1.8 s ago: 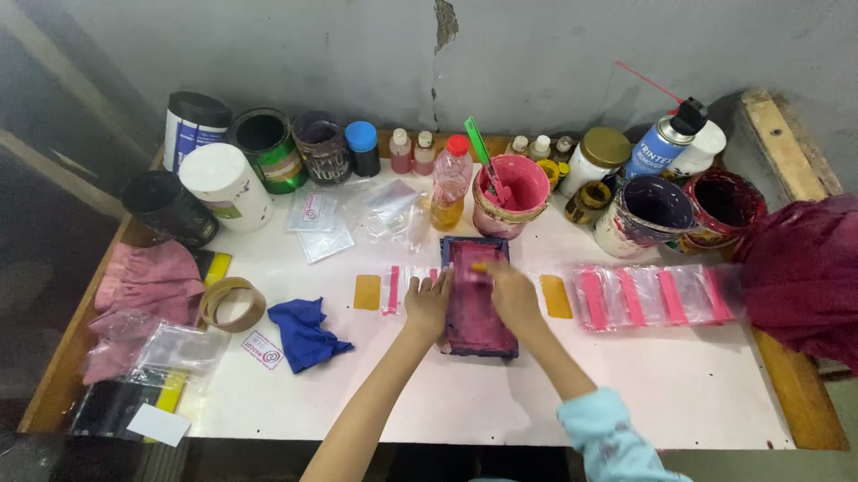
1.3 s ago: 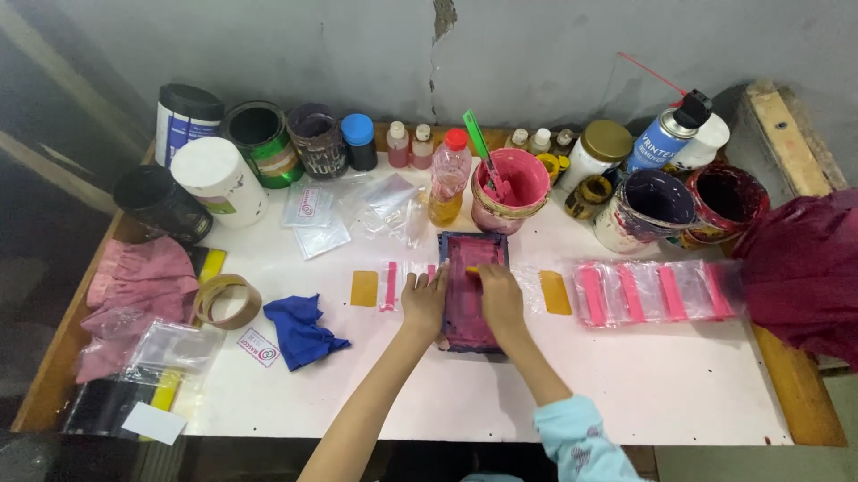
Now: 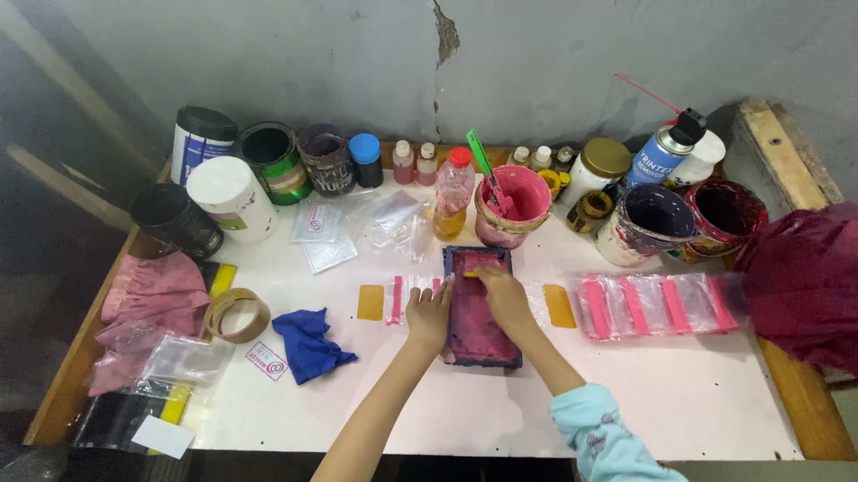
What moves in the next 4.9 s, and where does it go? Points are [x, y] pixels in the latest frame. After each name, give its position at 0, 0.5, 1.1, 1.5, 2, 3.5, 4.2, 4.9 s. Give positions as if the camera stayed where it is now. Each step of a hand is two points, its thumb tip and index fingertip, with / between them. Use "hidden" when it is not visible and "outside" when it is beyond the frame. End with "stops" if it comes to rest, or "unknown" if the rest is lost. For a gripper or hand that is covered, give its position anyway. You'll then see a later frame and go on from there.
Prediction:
yellow squeegee: [477, 274] [482, 343] [477, 314] [475, 271] [478, 336] [478, 289] [478, 274] [480, 282]
left hand: [435, 311]/[457, 278] [441, 342]/[449, 281] [434, 310]/[454, 279] [433, 312]/[453, 278] [449, 363]/[449, 280] [434, 312]/[454, 279] stops
right hand: [490, 280]/[471, 268] [500, 353]/[478, 336] [492, 315]/[476, 308] [484, 274]/[470, 264] [486, 345]/[475, 332] [490, 292]/[474, 287] [489, 285]/[474, 265] [494, 286]/[476, 282]

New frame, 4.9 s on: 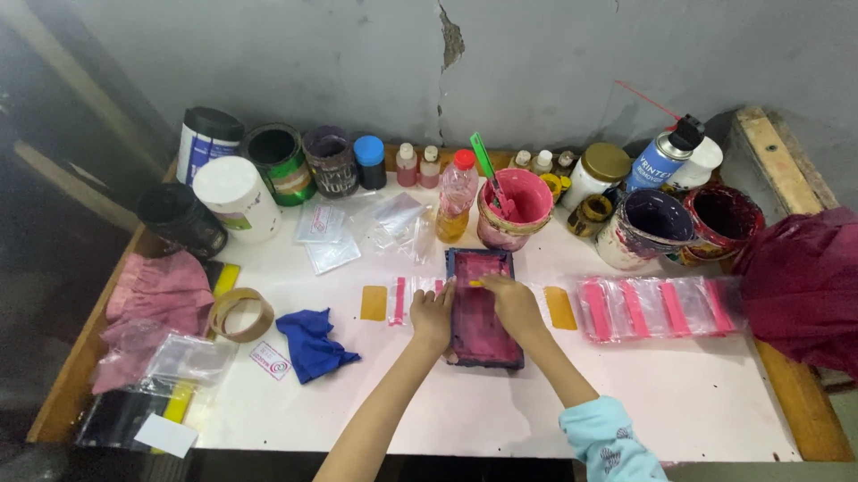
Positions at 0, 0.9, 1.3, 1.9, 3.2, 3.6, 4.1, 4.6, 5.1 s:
yellow squeegee: [483, 284] [475, 301] [482, 321] [487, 304] [482, 267] [479, 332] [478, 312] [482, 299] [481, 272]
left hand: [439, 313]/[459, 280] [429, 317]/[455, 273] [433, 316]/[457, 276] [433, 313]/[455, 277] [432, 321]/[454, 280] [450, 360]/[453, 279] [435, 315]/[456, 279] stops
right hand: [496, 287]/[479, 283] [491, 316]/[472, 294] [496, 327]/[480, 316] [495, 312]/[482, 299] [495, 273]/[477, 262] [492, 347]/[475, 327] [489, 321]/[470, 311] [497, 304]/[476, 293] [492, 275]/[475, 267]

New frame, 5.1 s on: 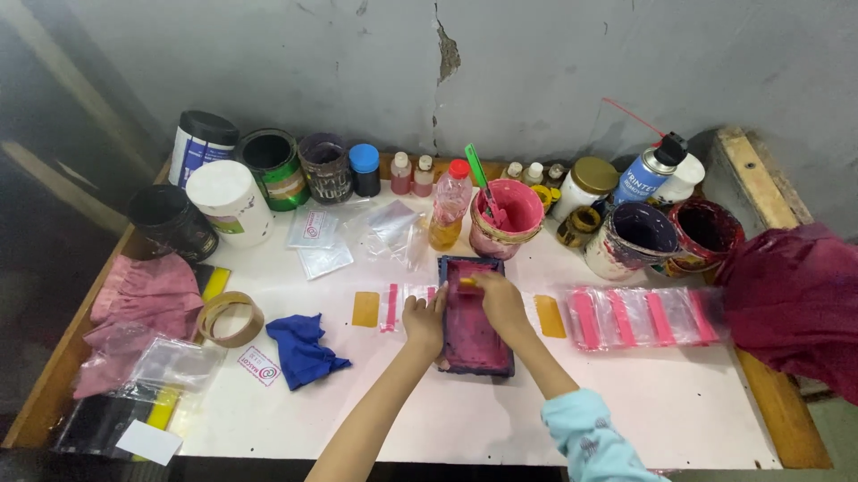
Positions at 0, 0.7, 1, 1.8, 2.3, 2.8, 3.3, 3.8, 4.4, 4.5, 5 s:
yellow squeegee: [473, 281] [469, 294] [469, 312] [476, 274] [475, 326] [470, 328] [471, 277] [469, 328] [471, 357] stops
left hand: [427, 323]/[446, 288] [428, 321]/[446, 289] [428, 322]/[445, 291] [427, 321]/[447, 287] [426, 323]/[449, 287] [429, 320]/[451, 286] [426, 324]/[447, 287] [424, 321]/[445, 290] [441, 369]/[445, 287] [439, 369]/[445, 287] [423, 288]/[423, 280]
right hand: [485, 285]/[468, 276] [473, 299]/[465, 291] [474, 317]/[466, 310] [485, 279]/[469, 271] [487, 332]/[470, 320] [479, 337]/[464, 329] [478, 285]/[465, 274] [475, 334]/[465, 325] [473, 366]/[468, 352] [475, 370]/[468, 353] [461, 378]/[467, 357]

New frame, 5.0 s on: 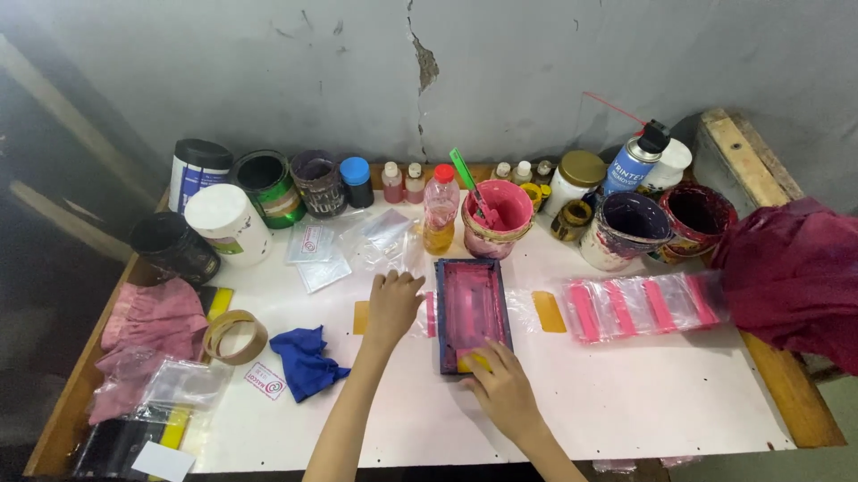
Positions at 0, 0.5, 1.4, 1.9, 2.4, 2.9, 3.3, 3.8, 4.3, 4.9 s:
small screen-printing frame with pink ink: [473, 316] [474, 316] [475, 315] [474, 313] [473, 313] [474, 312] [475, 311] [493, 302] [478, 310] [311, 314]
blue cloth: [307, 363] [307, 363] [307, 363] [307, 363] [307, 363] [307, 363] [307, 363] hidden hidden [248, 387]
left hand: [420, 294]/[419, 286] [414, 328]/[417, 309] [414, 328]/[415, 317] [413, 328]/[414, 317] [414, 329]/[414, 319] [411, 330]/[412, 318] [411, 327]/[412, 316] [405, 312]/[411, 311] [452, 323]/[454, 325] [272, 409]/[268, 393]
right hand: [462, 379]/[467, 358] [452, 372]/[454, 364] [462, 369]/[456, 360] [457, 366]/[457, 359] [454, 368]/[458, 360] [455, 368]/[457, 359] [455, 367]/[459, 359] [500, 361]/[505, 345] [484, 367]/[486, 357] [302, 380]/[298, 373]

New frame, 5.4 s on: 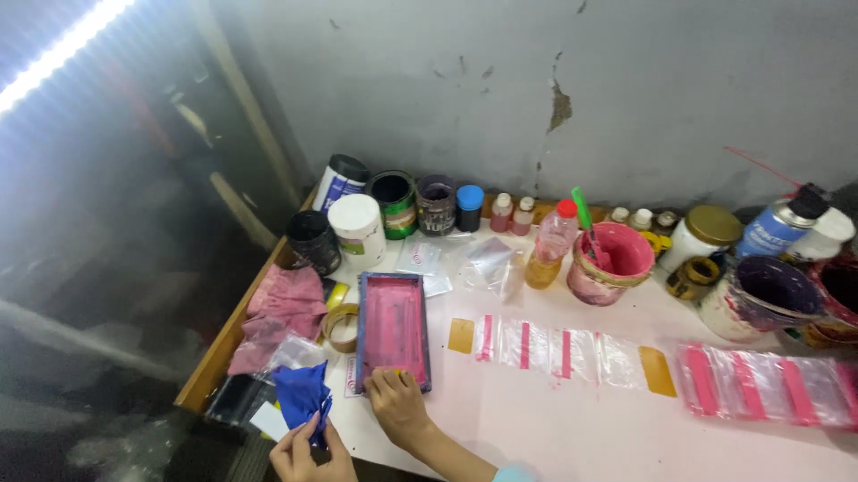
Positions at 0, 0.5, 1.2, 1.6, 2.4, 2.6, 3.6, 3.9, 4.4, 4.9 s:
blue cloth: [303, 399] [524, 390] [542, 414] [557, 425] [580, 428] [571, 423] [587, 431] [605, 435] [627, 372] [622, 376]
left hand: [323, 417]/[316, 417] [539, 434]/[542, 411] [528, 376]/[536, 370] [539, 368]/[543, 369] [546, 373]/[542, 368] [547, 372]/[541, 367] [547, 373]/[554, 370] [556, 387]/[567, 379] [618, 433]/[602, 392] [629, 425]/[603, 384]
right hand: [371, 386]/[372, 381] [536, 410]/[531, 405] [543, 438]/[535, 404] [542, 425]/[540, 401] [565, 415]/[566, 391] [544, 413]/[552, 388] [573, 422]/[572, 396] [587, 432]/[580, 409] [640, 381]/[611, 359] [616, 381]/[595, 370]

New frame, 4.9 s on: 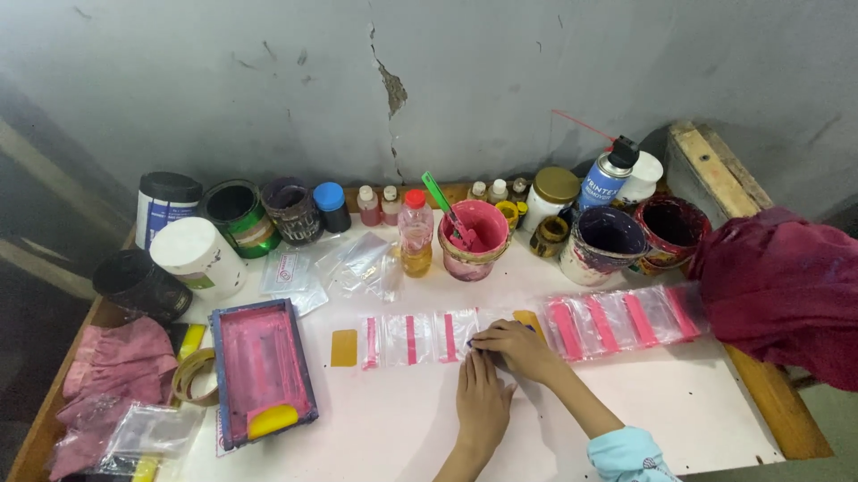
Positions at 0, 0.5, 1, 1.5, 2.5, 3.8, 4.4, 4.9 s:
blue cloth: [499, 340] [513, 319] [508, 308] [495, 320] [503, 361] [496, 343] [487, 335] [489, 341]
left hand: [512, 383]/[484, 353] [522, 389]/[485, 355] [523, 392]/[485, 355] [471, 368]/[464, 340] [464, 317]/[482, 301] [458, 309]/[467, 310] [444, 310]/[463, 310] [452, 308]/[457, 311]
right hand: [492, 349]/[473, 343] [493, 331]/[474, 325] [489, 317]/[472, 310] [500, 326]/[476, 314] [503, 362]/[484, 369] [481, 356]/[469, 358] [481, 332]/[464, 332] [471, 353]/[465, 349]

